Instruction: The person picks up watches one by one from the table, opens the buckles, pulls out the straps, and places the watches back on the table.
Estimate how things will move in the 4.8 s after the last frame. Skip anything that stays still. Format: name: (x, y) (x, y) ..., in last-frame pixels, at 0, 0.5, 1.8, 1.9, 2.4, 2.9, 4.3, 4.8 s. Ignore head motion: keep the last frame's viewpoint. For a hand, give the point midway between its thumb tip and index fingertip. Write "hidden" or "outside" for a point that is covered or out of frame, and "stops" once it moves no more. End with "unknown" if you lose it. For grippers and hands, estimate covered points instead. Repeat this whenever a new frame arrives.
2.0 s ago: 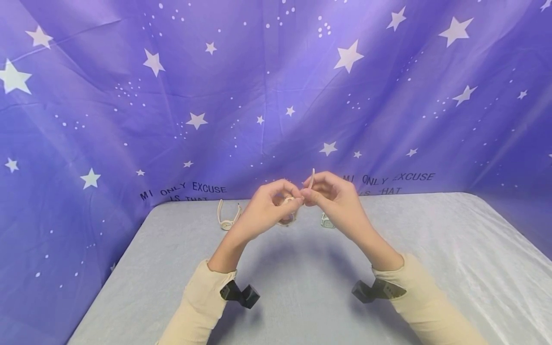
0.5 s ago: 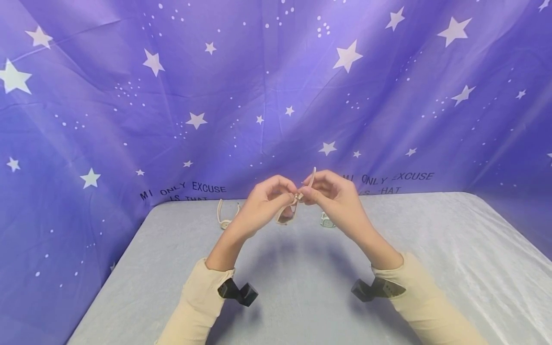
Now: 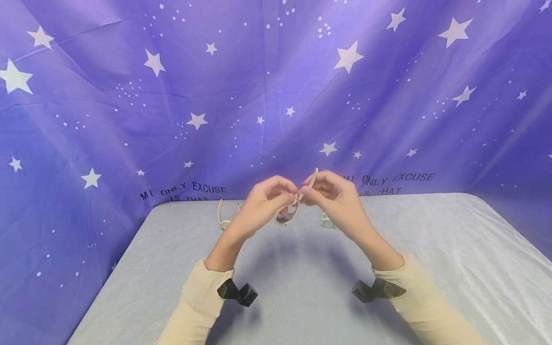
right hand: (308, 189) (305, 191) (300, 200) (300, 200) (300, 200) (300, 201) (303, 199) (305, 201)

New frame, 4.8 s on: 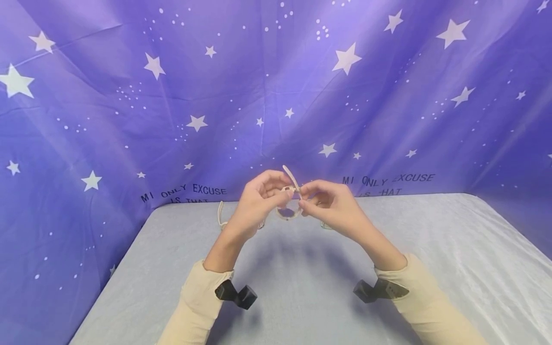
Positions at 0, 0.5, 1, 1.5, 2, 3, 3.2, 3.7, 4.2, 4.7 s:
left hand: (295, 189) (301, 196) (301, 198) (295, 193) (291, 191) (284, 186) (282, 183) (280, 183) (282, 183) (286, 180)
right hand: (304, 202) (305, 197) (305, 195) (305, 194) (307, 193) (311, 189) (313, 188) (314, 188) (313, 186) (315, 180)

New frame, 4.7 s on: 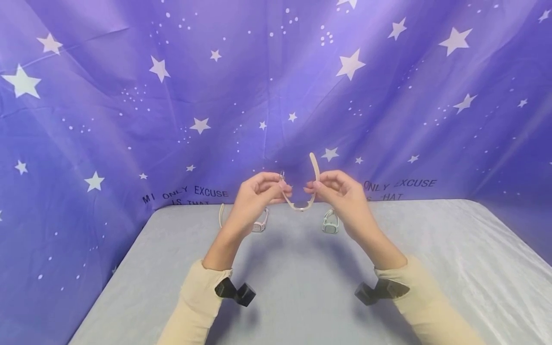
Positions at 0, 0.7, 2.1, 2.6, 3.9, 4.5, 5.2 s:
cream-colored wristwatch: (300, 203) (295, 204) (285, 220) (287, 219) (286, 219) (287, 222) (285, 216)
left hand: (289, 183) (287, 184) (282, 209) (280, 213) (279, 212) (280, 210) (317, 206)
right hand: (318, 183) (307, 189) (298, 210) (301, 214) (301, 212) (303, 205) (330, 201)

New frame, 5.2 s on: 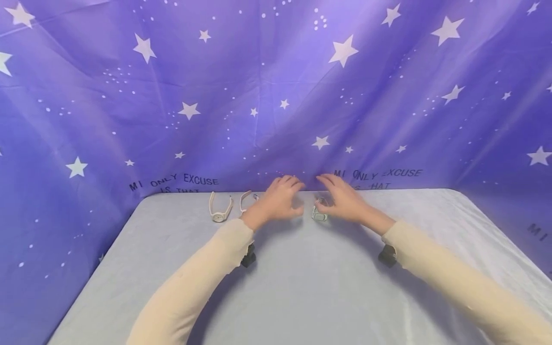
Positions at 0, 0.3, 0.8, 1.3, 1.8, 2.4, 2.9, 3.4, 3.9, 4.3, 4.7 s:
mint green wristwatch: (320, 212) (320, 212) (320, 212) (320, 212) (318, 204) (318, 201) (310, 182) (307, 177) (309, 184) (298, 185) (299, 181)
left hand: (308, 196) (314, 203) (319, 207) (318, 207) (319, 208) (319, 204) (305, 190) (294, 187) (294, 198) stops
right hand: (321, 191) (326, 201) (329, 205) (329, 209) (327, 208) (324, 203) (317, 186) (311, 187) (308, 196) stops

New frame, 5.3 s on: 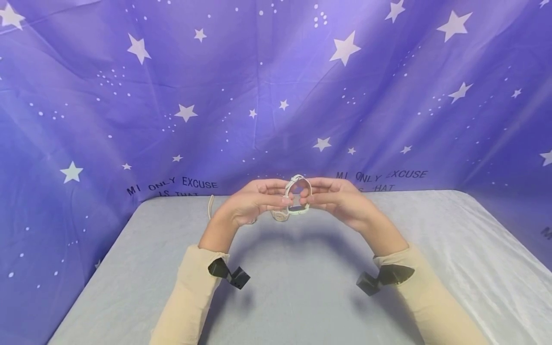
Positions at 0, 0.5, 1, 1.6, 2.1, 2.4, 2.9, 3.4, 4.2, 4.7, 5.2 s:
mint green wristwatch: (298, 195) (300, 196) (300, 196) (299, 196) (297, 201) (297, 205) stops

